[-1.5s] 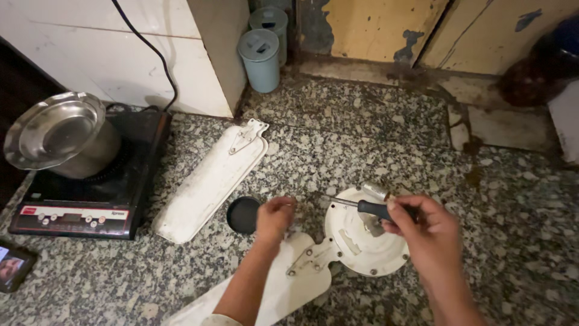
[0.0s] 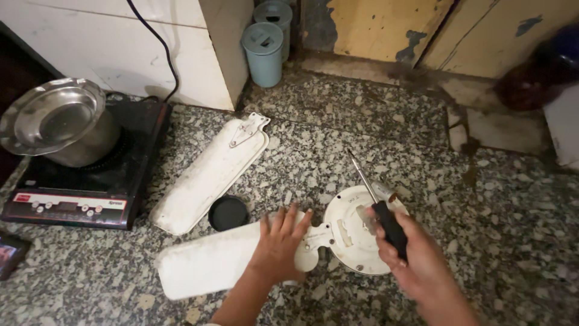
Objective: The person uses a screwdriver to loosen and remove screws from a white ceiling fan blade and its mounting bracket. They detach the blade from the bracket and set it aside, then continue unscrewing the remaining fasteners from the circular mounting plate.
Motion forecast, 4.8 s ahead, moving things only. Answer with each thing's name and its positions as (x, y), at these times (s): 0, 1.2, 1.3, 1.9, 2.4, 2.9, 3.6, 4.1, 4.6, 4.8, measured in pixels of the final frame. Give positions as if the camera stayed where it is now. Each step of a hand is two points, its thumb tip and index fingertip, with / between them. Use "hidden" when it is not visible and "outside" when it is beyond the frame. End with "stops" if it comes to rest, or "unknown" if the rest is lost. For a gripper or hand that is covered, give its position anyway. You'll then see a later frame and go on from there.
black-handled screwdriver: (380, 208) (359, 255) (358, 255) (346, 248) (335, 245) (337, 240) (336, 241) (335, 240) (334, 240) (341, 240)
right hand: (402, 214)/(374, 217) (367, 267)/(359, 255) (365, 267)/(361, 255) (354, 258)/(356, 257) (358, 260)/(357, 252) (361, 247)/(360, 242) (345, 250)/(362, 243) (341, 242)/(351, 233) (340, 245)/(358, 245) (352, 242)/(352, 230)

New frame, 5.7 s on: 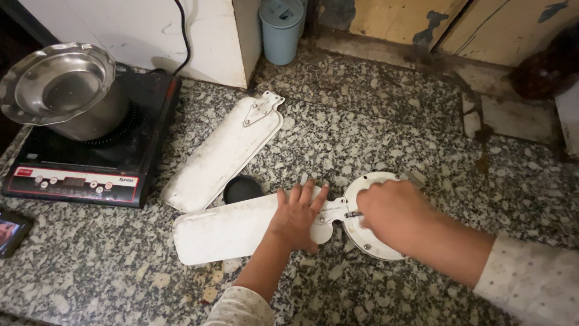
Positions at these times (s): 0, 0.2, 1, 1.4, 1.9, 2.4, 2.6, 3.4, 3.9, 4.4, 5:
black-handled screwdriver: (360, 214) (359, 213) (361, 213) (362, 214) (365, 214) (363, 215) (365, 215) (367, 217) (381, 220) (392, 230) (383, 220)
left hand: (314, 254)/(323, 183) (313, 254)/(322, 183) (314, 253)/(323, 184) (313, 253)/(323, 184) (313, 253)/(323, 185) (314, 254)/(323, 184) (314, 253)/(323, 184) (316, 257)/(325, 183) (340, 220)/(351, 212) (332, 222)/(339, 211) (338, 214)/(337, 214)
right hand: (364, 225)/(376, 215) (361, 218)/(372, 211) (368, 221)/(366, 201) (370, 216)/(365, 198) (370, 220)/(373, 201) (366, 226)/(382, 220) (372, 224)/(373, 203) (374, 223)/(388, 218) (401, 228)/(392, 216) (391, 243)/(399, 230) (379, 228)/(388, 218)

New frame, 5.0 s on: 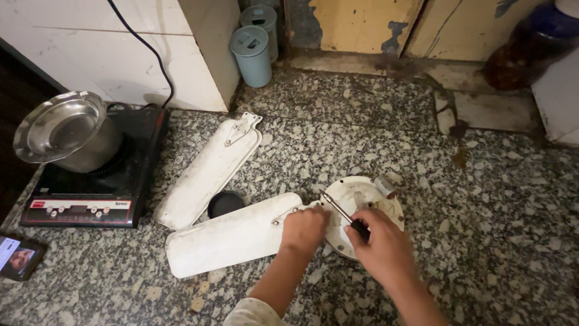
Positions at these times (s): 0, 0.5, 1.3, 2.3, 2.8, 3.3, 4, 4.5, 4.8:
black-handled screwdriver: (352, 222) (350, 218) (336, 225) (321, 209) (330, 208) (338, 206) (356, 218) stops
white fan blade with bracket: (239, 235) (239, 235) (240, 236) (217, 197) (209, 165) (205, 171) stops
left hand: (320, 221)/(320, 221) (318, 225)/(322, 222) (281, 230)/(270, 221) (222, 151)/(219, 162) (206, 122)/(206, 130) (212, 123)/(209, 117) (319, 199)/(319, 202) stops
right hand: (348, 229)/(357, 220) (344, 224)/(352, 215) (330, 231)/(337, 228) (309, 215)/(310, 202) unknown

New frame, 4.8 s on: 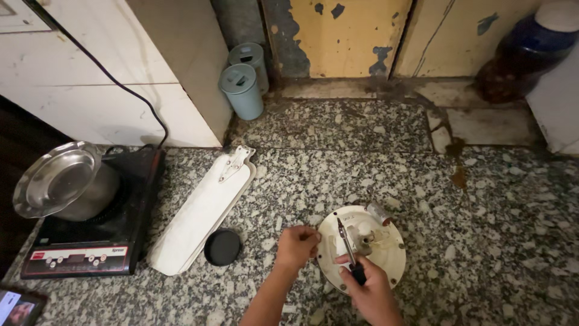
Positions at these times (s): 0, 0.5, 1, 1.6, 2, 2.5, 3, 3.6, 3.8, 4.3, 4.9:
black-handled screwdriver: (353, 260) (353, 262) (350, 263) (352, 263) (345, 267) (347, 244) (337, 240) (332, 241) (327, 240) (317, 239) (321, 234)
round white fan motor plate: (361, 249) (361, 249) (361, 249) (361, 249) (363, 253) (368, 251) (367, 254) (365, 253) (365, 253) (361, 255) (357, 261)
left hand: (315, 239)/(317, 240) (318, 240)/(319, 242) (315, 238)/(319, 236) (315, 241)/(316, 232) (326, 255)/(324, 242) (329, 255)/(327, 238) (331, 255)/(326, 233) (332, 255)/(326, 232) (331, 256)/(326, 231) (329, 256)/(323, 231) (322, 245)/(320, 234)
right hand: (341, 271)/(338, 263) (342, 271)/(339, 264) (339, 273)/(337, 265) (341, 274)/(338, 266) (354, 272)/(344, 263) (361, 256)/(345, 233) (364, 251)/(340, 239) (359, 254)/(337, 241) (355, 256)/(331, 240) (334, 239)/(334, 237) (302, 247)/(311, 231)

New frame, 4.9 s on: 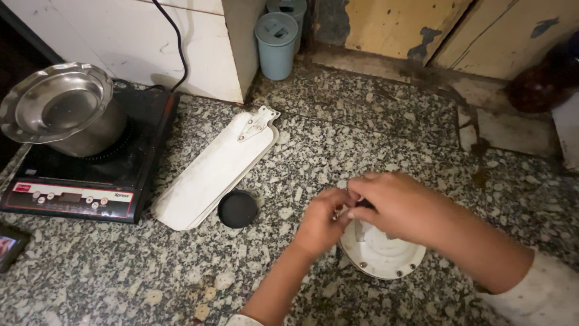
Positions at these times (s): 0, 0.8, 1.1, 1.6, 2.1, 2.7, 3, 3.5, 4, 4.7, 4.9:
left hand: (355, 215)/(354, 205) (363, 222)/(362, 200) (358, 221)/(362, 203) (364, 218)/(366, 202) (365, 218)/(361, 198) (364, 214)/(362, 195) (357, 213)/(360, 187) (365, 215)/(364, 194) (362, 217)/(361, 194) (365, 214)/(364, 193) (366, 214)/(366, 192)
right hand: (348, 213)/(356, 199) (366, 223)/(376, 202) (364, 225)/(360, 196) (366, 224)/(356, 202) (363, 215)/(356, 193) (364, 210)/(373, 192) (365, 213)/(366, 189) (363, 211)/(370, 193) (360, 210)/(368, 194) (367, 216)/(364, 194) (363, 209)/(370, 188)

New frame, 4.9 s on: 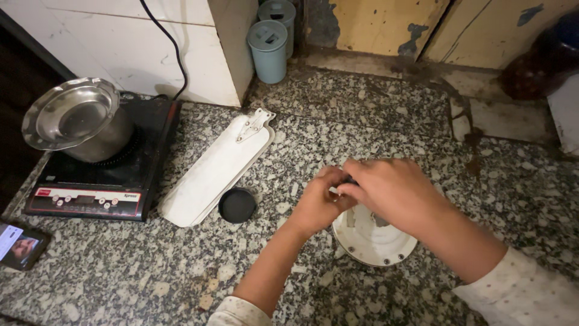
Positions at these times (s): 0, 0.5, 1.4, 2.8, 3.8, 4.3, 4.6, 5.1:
black-handled screwdriver: (348, 181) (349, 182) (350, 187) (346, 188) (357, 190) (343, 193) (350, 207) (340, 218)
left hand: (354, 201)/(354, 180) (353, 203)/(351, 183) (354, 200)/(356, 182) (356, 200)/(356, 183) (346, 230)/(341, 223) (356, 241)/(347, 238) (335, 250)/(329, 231) (313, 243)/(315, 235)
right hand: (347, 194)/(353, 175) (346, 200)/(360, 178) (350, 201)/(357, 180) (354, 203)/(347, 179) (361, 206)/(371, 201) (348, 199)/(348, 191) (354, 212)/(350, 206) (334, 225)/(340, 218)

